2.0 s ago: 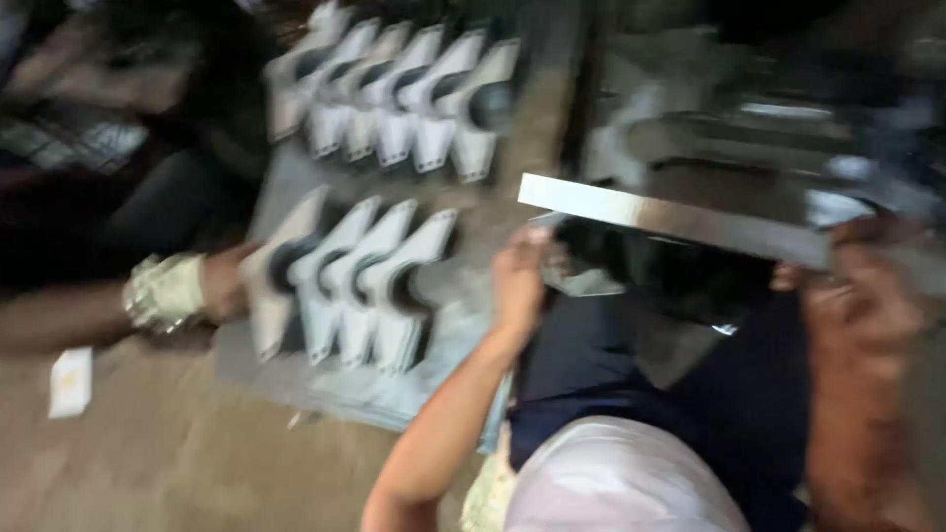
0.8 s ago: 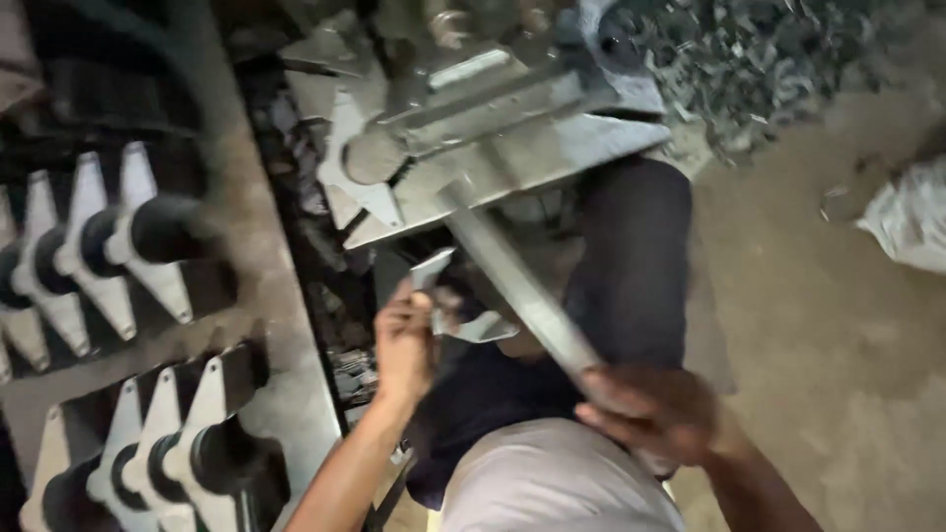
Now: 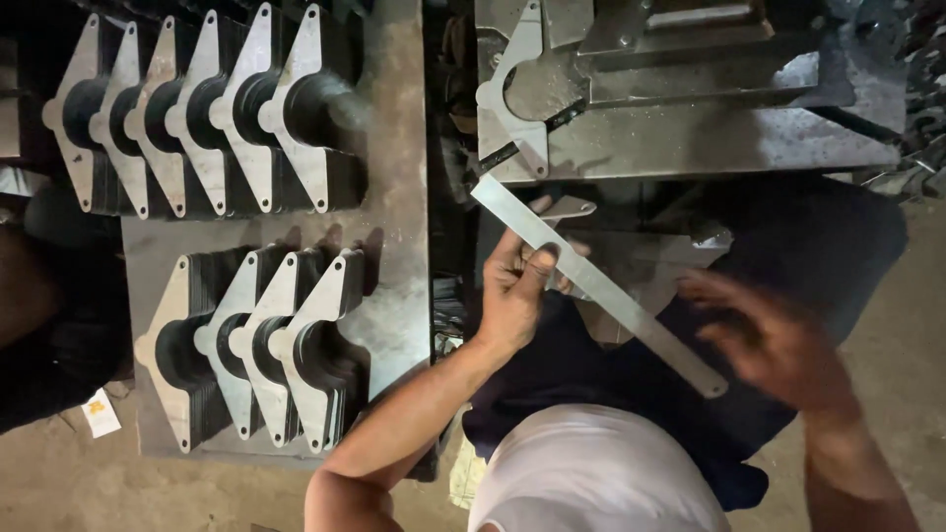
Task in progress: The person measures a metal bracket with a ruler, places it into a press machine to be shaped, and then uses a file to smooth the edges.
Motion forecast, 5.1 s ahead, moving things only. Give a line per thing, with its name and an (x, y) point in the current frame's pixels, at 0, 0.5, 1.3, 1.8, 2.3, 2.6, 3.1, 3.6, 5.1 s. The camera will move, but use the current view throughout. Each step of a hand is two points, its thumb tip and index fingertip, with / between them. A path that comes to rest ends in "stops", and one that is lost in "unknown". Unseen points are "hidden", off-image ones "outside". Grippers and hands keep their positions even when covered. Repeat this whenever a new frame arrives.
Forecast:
steel ruler: (599, 287) (656, 266) (703, 295) (698, 300) (694, 297) (693, 298) (696, 288) (686, 287) (691, 269)
bent metal bracket: (559, 248) (554, 265) (547, 286) (537, 286) (541, 290) (542, 291) (544, 291) (539, 290) (526, 283)
left hand: (549, 253)/(549, 205) (527, 245)/(520, 193) (510, 238)/(503, 210) (508, 254)/(492, 195) (515, 263)/(508, 196) (515, 262)/(510, 197) (516, 258)/(509, 197) (510, 260)/(506, 195) (499, 258)/(488, 192)
right hand: (704, 321)/(690, 275) (668, 301)/(668, 257) (691, 311)/(701, 278) (679, 315)/(686, 280) (674, 308)/(679, 274) (675, 310)/(683, 279) (683, 299)/(688, 270) (675, 300)/(682, 267) (671, 282)/(674, 240)

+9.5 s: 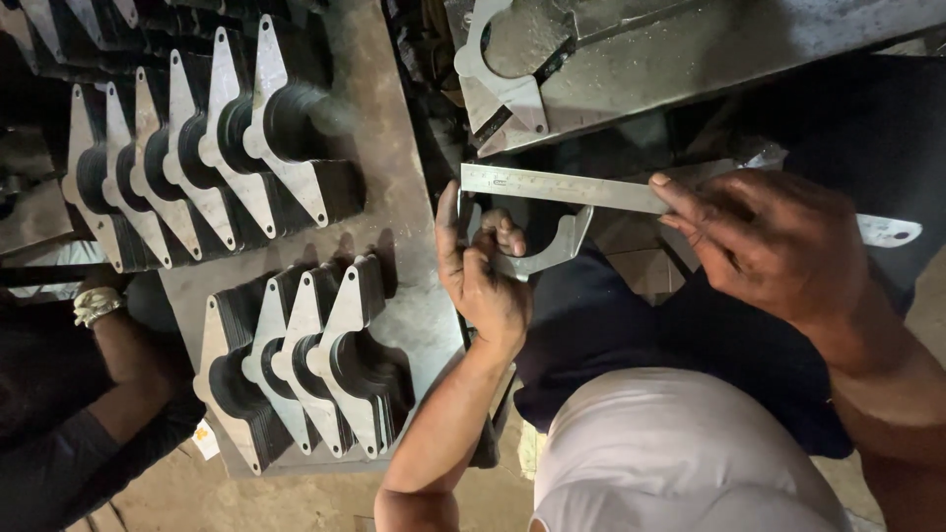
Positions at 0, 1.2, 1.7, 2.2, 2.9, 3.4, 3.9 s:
steel ruler: (687, 202) (669, 196) (634, 142) (607, 135) (613, 135) (620, 140) (619, 142)
bent metal bracket: (520, 265) (515, 266) (491, 246) (469, 246) (475, 245) stops
left hand: (488, 246)/(452, 183) (482, 247)/(449, 186) (454, 231)/(405, 182) (436, 232)/(380, 183) (438, 232)/(379, 184) (442, 232)/(385, 183) (443, 233)/(388, 181)
right hand: (670, 225)/(654, 184) (662, 216)/(645, 181) (636, 176)/(603, 139) (605, 164)/(564, 130) (609, 168)/(572, 133) (615, 169)/(578, 133) (619, 170)/(578, 136)

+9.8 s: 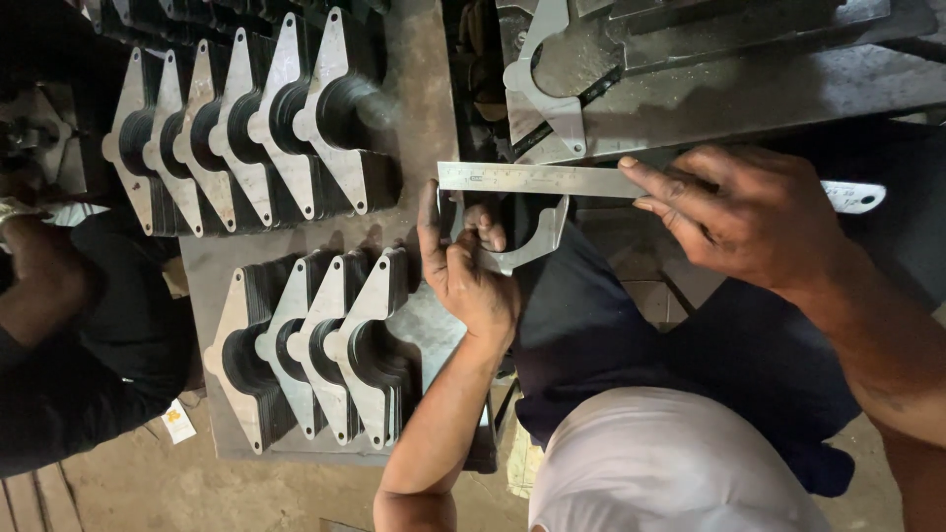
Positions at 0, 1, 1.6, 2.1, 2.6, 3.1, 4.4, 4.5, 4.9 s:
steel ruler: (659, 185) (663, 187) (658, 186) (652, 179) (635, 172) (642, 176) (613, 197) (594, 216) (597, 226)
bent metal bracket: (504, 260) (507, 261) (508, 261) (499, 262) (480, 269) (484, 271) (546, 304) (548, 304) (537, 280)
left hand: (471, 239)/(432, 182) (474, 239)/(434, 181) (473, 239)/(432, 184) (464, 240)/(419, 184) (443, 250)/(387, 197) (444, 253)/(390, 201) (533, 255)/(543, 185) (550, 264)/(568, 194) (545, 228)/(582, 190)
right hand: (648, 208)/(629, 170) (652, 212)/(632, 173) (655, 213)/(631, 176) (649, 204)/(621, 167) (629, 199)/(598, 164) (635, 210)/(606, 168) (616, 239)/(613, 173) (604, 243)/(601, 196) (615, 246)/(619, 223)

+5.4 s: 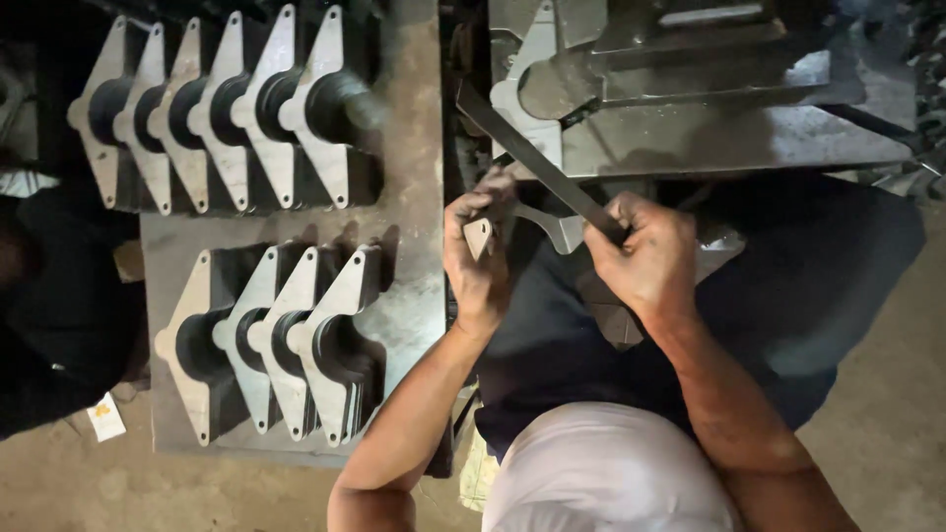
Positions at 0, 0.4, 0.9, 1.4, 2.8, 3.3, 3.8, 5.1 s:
steel ruler: (579, 204) (617, 238) (639, 289) (637, 289) (625, 276) (632, 273) (639, 270) (640, 268)
bent metal bracket: (525, 214) (502, 229) (509, 243) (511, 247) (519, 250) (524, 248) stops
left hand: (453, 269)/(493, 195) (408, 252)/(458, 212) (420, 237)/(468, 209) (425, 232)/(474, 207) stops
right hand: (593, 220)/(606, 233) (608, 280)/(613, 237) (640, 309)/(634, 273) (634, 309)/(627, 275) (624, 293)/(621, 259) (627, 292)/(625, 252) stops

